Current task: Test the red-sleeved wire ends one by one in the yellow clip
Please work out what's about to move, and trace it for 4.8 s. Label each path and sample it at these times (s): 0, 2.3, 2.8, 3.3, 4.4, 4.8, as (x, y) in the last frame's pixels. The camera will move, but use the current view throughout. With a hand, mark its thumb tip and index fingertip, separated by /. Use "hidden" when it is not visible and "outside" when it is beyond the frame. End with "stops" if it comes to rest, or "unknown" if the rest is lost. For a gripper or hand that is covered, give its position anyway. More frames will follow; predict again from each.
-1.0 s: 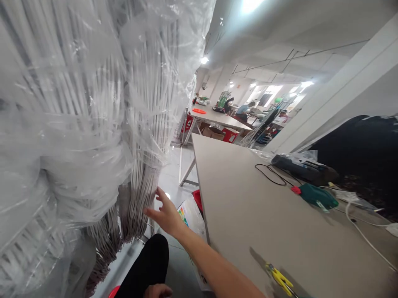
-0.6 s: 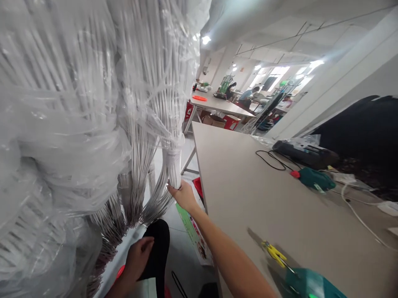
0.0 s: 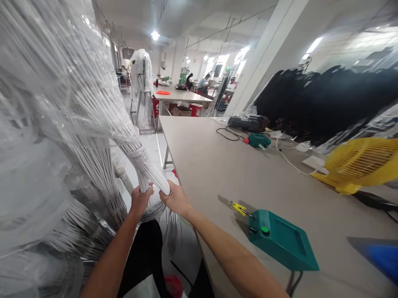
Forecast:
bundle of white wires with red-sleeved ends: (149, 175) (147, 215) (169, 200) (191, 215) (174, 218) (169, 219)
green tester box with yellow clip: (280, 238) (280, 238) (280, 238) (280, 238) (230, 236) (231, 238)
left hand: (151, 186)/(151, 183) (165, 215)/(164, 213) unknown
right hand: (162, 192)/(160, 189) (178, 208)/(162, 219) (158, 206)/(160, 209) (167, 240)/(168, 236) (225, 238)/(227, 211) (229, 241)/(229, 212)

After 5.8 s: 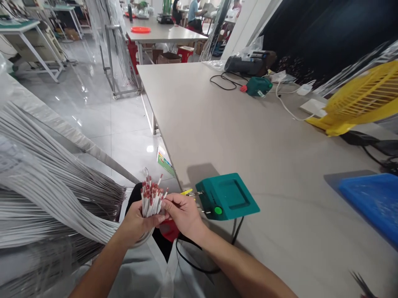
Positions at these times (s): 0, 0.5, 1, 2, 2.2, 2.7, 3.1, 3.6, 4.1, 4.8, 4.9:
bundle of white wires with red-sleeved ends: (151, 203) (130, 200) (135, 210) (138, 216) (136, 214) (136, 214) (136, 213) (139, 214) (134, 218) (127, 228) (120, 226)
left hand: (165, 215)/(163, 213) (150, 201)/(147, 207) (154, 208)/(155, 208) (154, 211)/(153, 212) (154, 209)/(150, 210) (158, 211)/(157, 210) (155, 213)/(153, 214) (157, 213)/(154, 212) (155, 215)/(152, 215) (150, 229)/(146, 230) (145, 227)/(144, 226)
right hand: (161, 200)/(160, 208) (157, 212)/(153, 217) (157, 211)/(153, 218) (161, 219)/(155, 219) (162, 215)/(155, 214) (158, 206)/(152, 210) (158, 208)/(152, 209) (152, 212)/(153, 210) (158, 209)/(154, 217) (149, 228)/(148, 233) (145, 224)/(146, 227)

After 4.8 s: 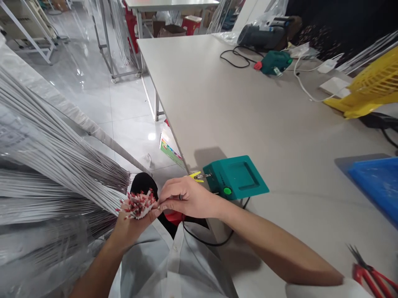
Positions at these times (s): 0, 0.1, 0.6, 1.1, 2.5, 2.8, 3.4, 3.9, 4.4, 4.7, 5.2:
bundle of white wires with red-sleeved ends: (139, 206) (132, 204) (135, 201) (137, 199) (139, 199) (137, 201) (139, 200) (132, 199) (144, 201) (146, 203) (147, 201)
left hand: (161, 207)/(157, 208) (156, 205)/(154, 205) (158, 201)/(158, 199) (157, 198)/(161, 197) (161, 197)/(161, 196) (159, 198)/(161, 198) (162, 199)/(163, 199) (154, 198)/(157, 198) (164, 202)/(163, 203) (163, 205)/(161, 204) (164, 203)/(162, 201)
right hand: (161, 206)/(160, 210) (157, 202)/(157, 205) (160, 190)/(156, 197) (164, 195)/(163, 200) (167, 188)/(163, 190) (164, 190)/(163, 198) (165, 193)/(159, 198) (173, 199)/(171, 207) (167, 199)/(164, 202) (168, 201)/(167, 205) (168, 198)/(164, 197)

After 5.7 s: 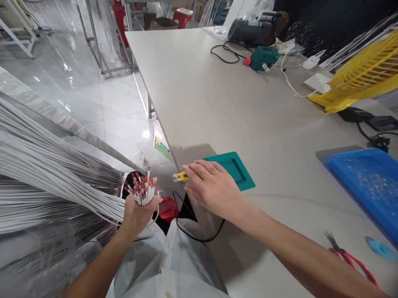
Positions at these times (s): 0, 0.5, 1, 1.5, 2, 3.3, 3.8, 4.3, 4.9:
bundle of white wires with red-sleeved ends: (143, 192) (154, 176) (158, 175) (155, 177) (157, 183) (163, 181) (156, 182) (144, 192) (138, 187)
left hand: (161, 195)/(157, 182) (173, 181)/(169, 172) (176, 182)/(172, 173) (172, 183)/(169, 174) (173, 188)/(171, 178) (174, 185)/(172, 179) (169, 186)/(167, 181) (163, 196)/(160, 196) (154, 190)/(152, 188)
right hand: (187, 184)/(182, 172) (189, 177)/(190, 176) (189, 177)/(189, 175) (187, 185)/(181, 165) (178, 184)/(173, 181) (193, 180)/(190, 175) (189, 187)/(182, 163) (166, 197)/(162, 194) (163, 200)/(159, 191)

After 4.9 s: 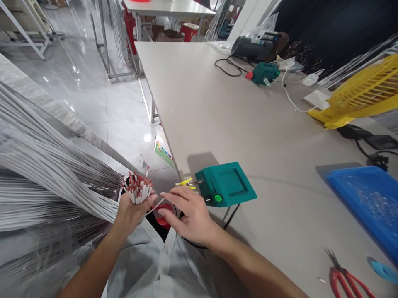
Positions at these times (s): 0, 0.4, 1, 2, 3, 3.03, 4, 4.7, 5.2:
bundle of white wires with red-sleeved ends: (139, 191) (150, 195) (144, 193) (139, 194) (126, 201) (126, 201) (132, 197) (133, 200) (138, 201)
left hand: (155, 195)/(153, 193) (166, 201)/(164, 198) (164, 199)/(163, 197) (156, 202)/(154, 204) (152, 206)/(150, 203) (153, 206)/(150, 202) (154, 204)/(157, 199) (155, 201)/(157, 200) (159, 202)/(160, 202)
right hand: (164, 206)/(161, 196) (165, 194)/(164, 199) (166, 198)/(164, 204) (174, 216)/(169, 217) (156, 198)/(153, 202) (155, 198)/(152, 202) (168, 205)/(169, 216) (166, 196)/(164, 206) (164, 197)/(162, 205)

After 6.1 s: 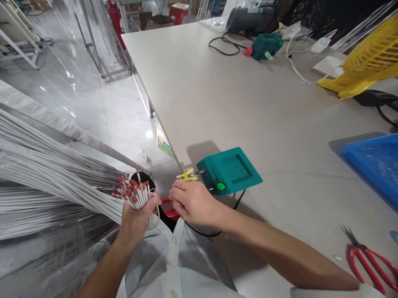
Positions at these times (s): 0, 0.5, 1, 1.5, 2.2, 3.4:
bundle of white wires with red-sleeved ends: (136, 195) (147, 199) (153, 199) (150, 199) (156, 189) (162, 177)
left hand: (158, 198)/(159, 200) (168, 203)/(165, 207) (171, 203)/(168, 207) (170, 204)/(167, 206) (175, 194)/(170, 181) (179, 184)/(174, 176)
right hand: (173, 197)/(172, 201) (168, 194)/(165, 197) (171, 192)/(171, 200) (167, 190)/(168, 200) (196, 176)/(192, 170) (197, 173)/(197, 177)

